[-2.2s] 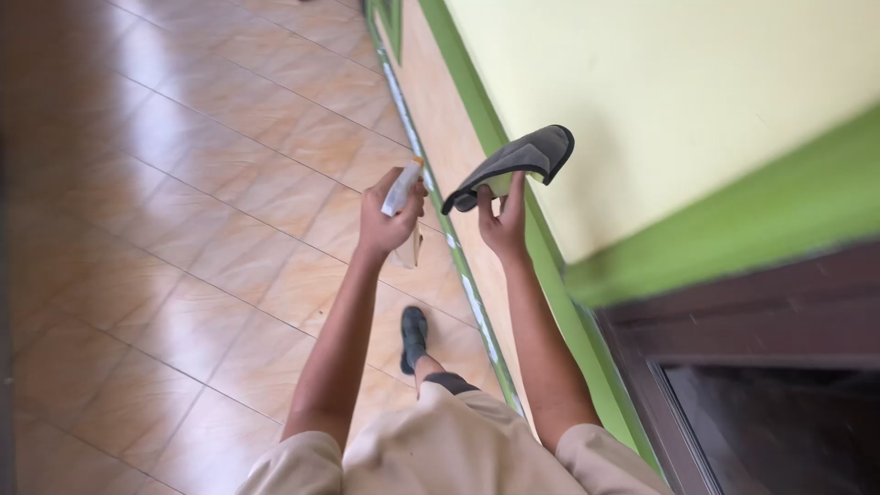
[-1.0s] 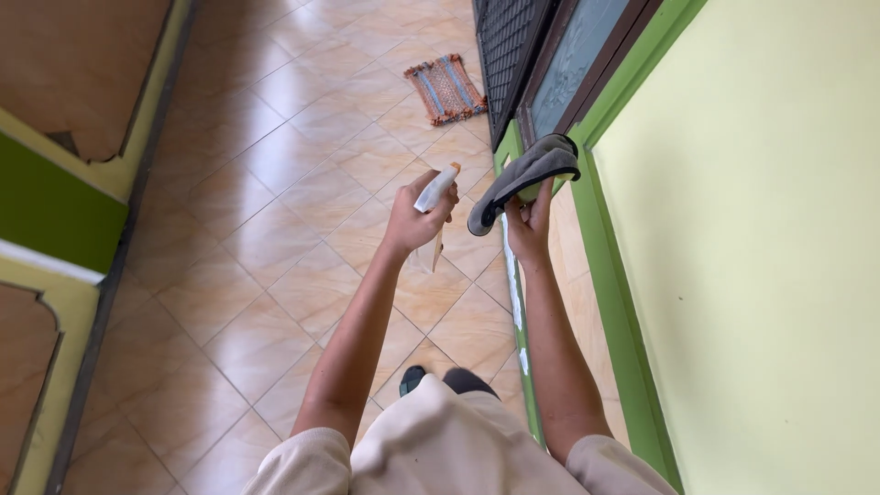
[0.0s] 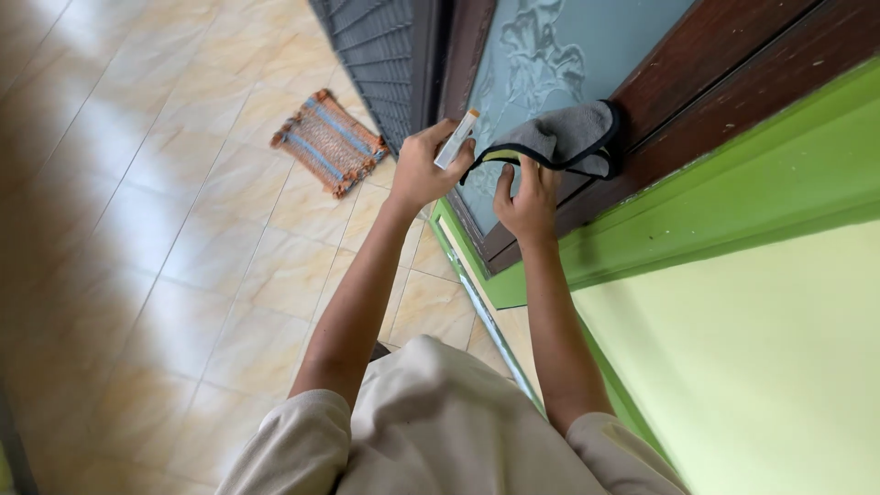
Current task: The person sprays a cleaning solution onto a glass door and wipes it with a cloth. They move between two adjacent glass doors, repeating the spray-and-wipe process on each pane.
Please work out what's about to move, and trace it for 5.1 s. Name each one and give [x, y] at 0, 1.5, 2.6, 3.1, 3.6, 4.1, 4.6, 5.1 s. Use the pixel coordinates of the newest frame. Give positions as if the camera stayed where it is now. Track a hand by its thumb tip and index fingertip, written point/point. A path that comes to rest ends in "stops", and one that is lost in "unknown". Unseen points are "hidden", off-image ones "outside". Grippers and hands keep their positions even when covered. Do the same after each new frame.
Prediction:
clear spray bottle with white head: [451, 154] outside outside outside outside outside outside outside
gray and yellow cleaning cloth: [553, 144] outside [655, 28] outside outside outside outside outside
left hand: [471, 146]/[468, 139] outside outside outside outside outside outside outside
right hand: [513, 169]/[523, 136] outside [603, 34]/outside outside outside outside outside outside

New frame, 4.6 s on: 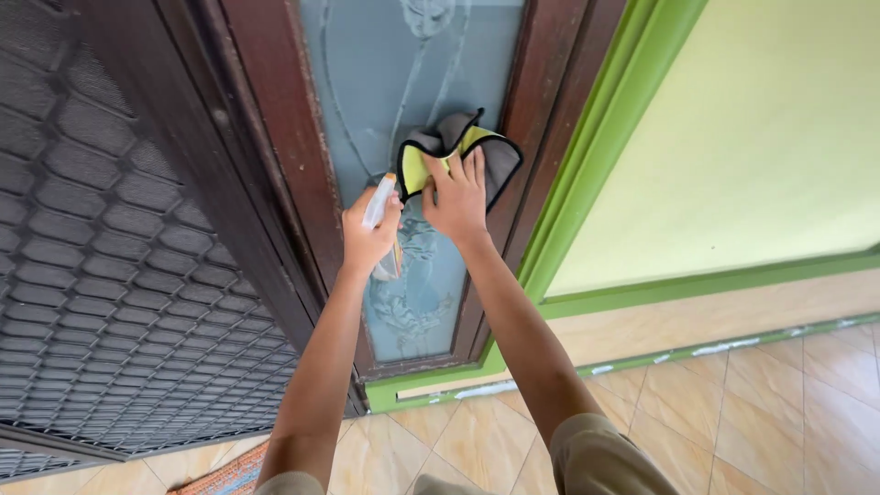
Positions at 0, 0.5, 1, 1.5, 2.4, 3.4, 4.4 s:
clear spray bottle with white head: [384, 224] [405, 228] [342, 247] [318, 260] [395, 280] [378, 276] [388, 302]
gray and yellow cleaning cloth: [459, 159] [470, 171] [404, 183] [390, 217] [450, 246] [454, 255] [411, 260]
left hand: [393, 200]/[396, 198] [415, 201]/[418, 203] [348, 214]/[353, 218] [327, 227]/[333, 230] [406, 265]/[406, 262] [392, 264]/[394, 260] [398, 297]/[376, 283]
right hand: [433, 180]/[424, 151] [440, 192]/[436, 167] [372, 200]/[371, 185] [369, 230]/[368, 217] [434, 273]/[430, 238] [434, 275]/[424, 265] [386, 279]/[377, 272]

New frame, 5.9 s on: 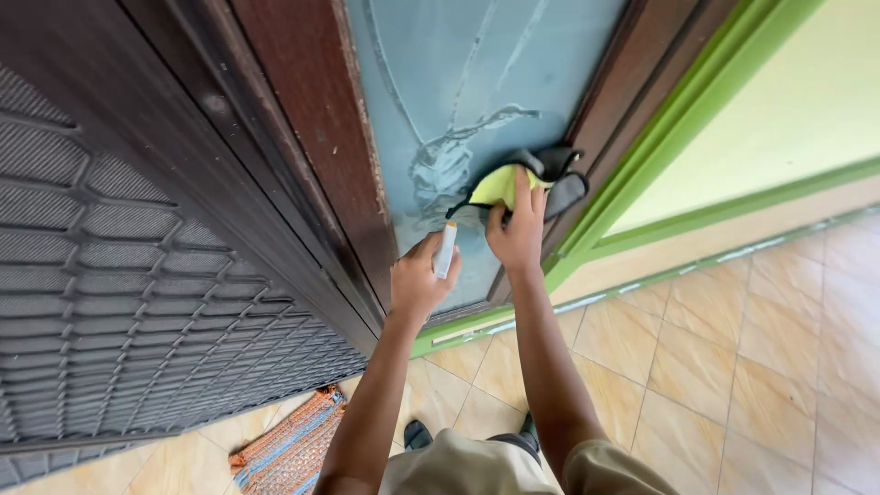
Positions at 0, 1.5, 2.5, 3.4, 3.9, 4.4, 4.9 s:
clear spray bottle with white head: [444, 256] [431, 251] [417, 259] [406, 259] [446, 299] [443, 316] [426, 286]
gray and yellow cleaning cloth: [524, 186] [502, 207] [482, 198] [486, 236] [449, 236] [456, 201] [475, 198]
left hand: [455, 250]/[449, 244] [442, 237]/[440, 230] [424, 242]/[426, 239] [423, 238]/[403, 227] [434, 278]/[439, 276] [434, 291]/[443, 291] [425, 259]/[428, 264]
right hand: [503, 209]/[516, 172] [477, 233]/[483, 197] [439, 226]/[444, 216] [474, 259]/[458, 257] [433, 266]/[418, 255] [433, 236]/[424, 222] [451, 228]/[443, 196]

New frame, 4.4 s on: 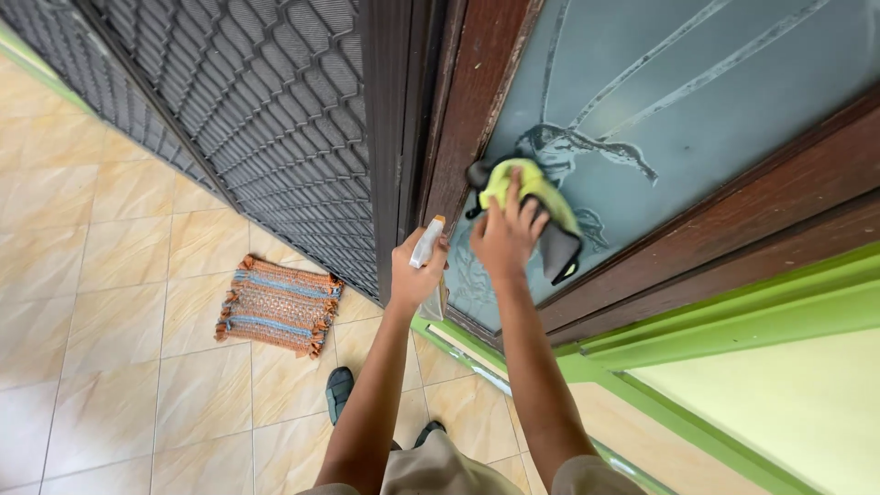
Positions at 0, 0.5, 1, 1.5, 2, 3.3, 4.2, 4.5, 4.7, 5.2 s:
clear spray bottle with white head: [430, 263] [442, 235] [473, 216] [530, 245] [460, 200] [437, 245] [427, 213] [401, 199] [406, 203] [446, 211]
gray and yellow cleaning cloth: [528, 209] [546, 224] [584, 236] [543, 279] [523, 256] [536, 192] [532, 188] [489, 235] [549, 204] [584, 228]
left hand: [442, 239]/[447, 247] [461, 216]/[459, 223] [484, 219]/[482, 213] [523, 254]/[543, 236] [475, 199]/[478, 194] [450, 221]/[451, 233] [447, 207]/[447, 201] [422, 196]/[425, 190] [425, 203]/[429, 196] [464, 209]/[467, 208]
right hand: [487, 217]/[491, 201] [507, 230]/[523, 199] [554, 241]/[579, 205] [494, 278]/[529, 252] [491, 260]/[504, 239] [503, 196]/[504, 181] [485, 180]/[494, 181] [463, 237]/[465, 249] [516, 196]/[543, 172] [550, 228]/[585, 200]

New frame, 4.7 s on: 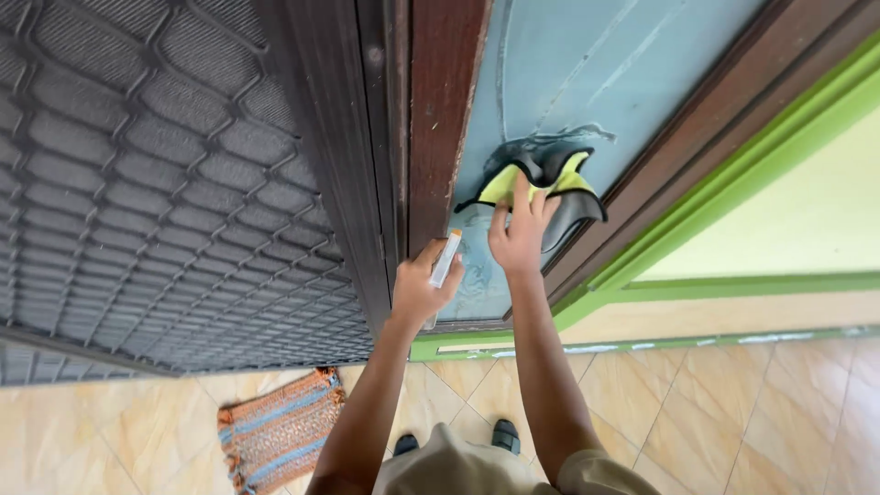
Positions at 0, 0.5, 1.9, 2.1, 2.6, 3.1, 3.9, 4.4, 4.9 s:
clear spray bottle with white head: [441, 271] [478, 255] [486, 258] [473, 281] [371, 352] outside outside outside outside
gray and yellow cleaning cloth: [538, 194] [581, 197] [531, 195] [508, 245] [450, 244] [110, 423] outside outside outside
left hand: [459, 260]/[457, 252] [494, 244]/[494, 241] [500, 245]/[496, 238] [486, 261]/[479, 256] [376, 330]/[374, 331] outside outside outside outside
right hand: [503, 203]/[517, 172] [550, 213]/[569, 175] [490, 219]/[495, 208] [489, 262]/[483, 257] [444, 267]/[432, 265] [121, 430]/[86, 406] outside outside outside

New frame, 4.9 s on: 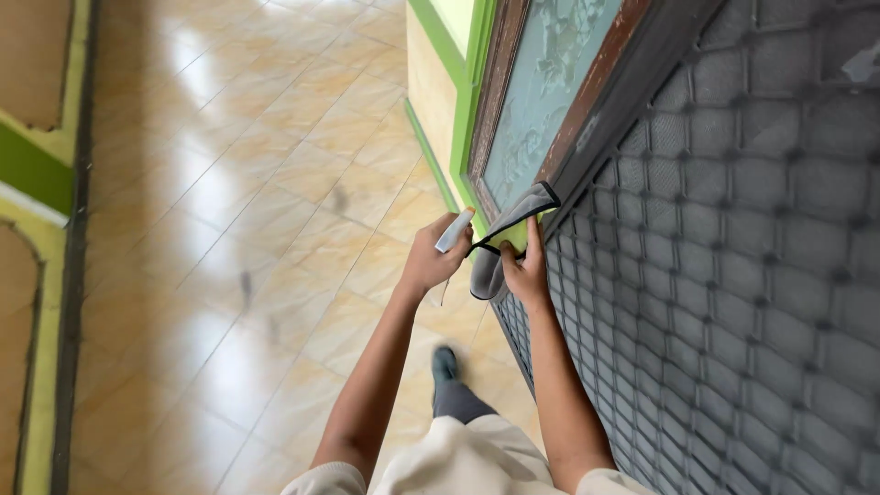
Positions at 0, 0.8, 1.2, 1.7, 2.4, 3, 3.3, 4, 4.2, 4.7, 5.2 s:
clear spray bottle with white head: [450, 245] [514, 16] outside outside outside outside [544, 37] [527, 0] outside outside outside
gray and yellow cleaning cloth: [512, 234] [549, 45] [578, 27] [576, 13] [601, 29] [596, 25] [547, 94] [571, 78] [552, 88] [540, 66] [546, 21]
left hand: [470, 233]/[470, 231] [524, 15]/[526, 12] outside outside outside outside [536, 41]/[558, 39] [535, 2]/[538, 0] outside outside outside
right hand: [503, 240]/[528, 202] [533, 61]/[553, 22] [547, 27]/[555, 22] [556, 13]/outside [580, 39]/[608, 7] [571, 41]/[605, 3] [535, 80]/[558, 70] [547, 67]/[581, 67] [517, 79]/[540, 63] [516, 67]/[528, 52] [520, 20]/[539, 6]

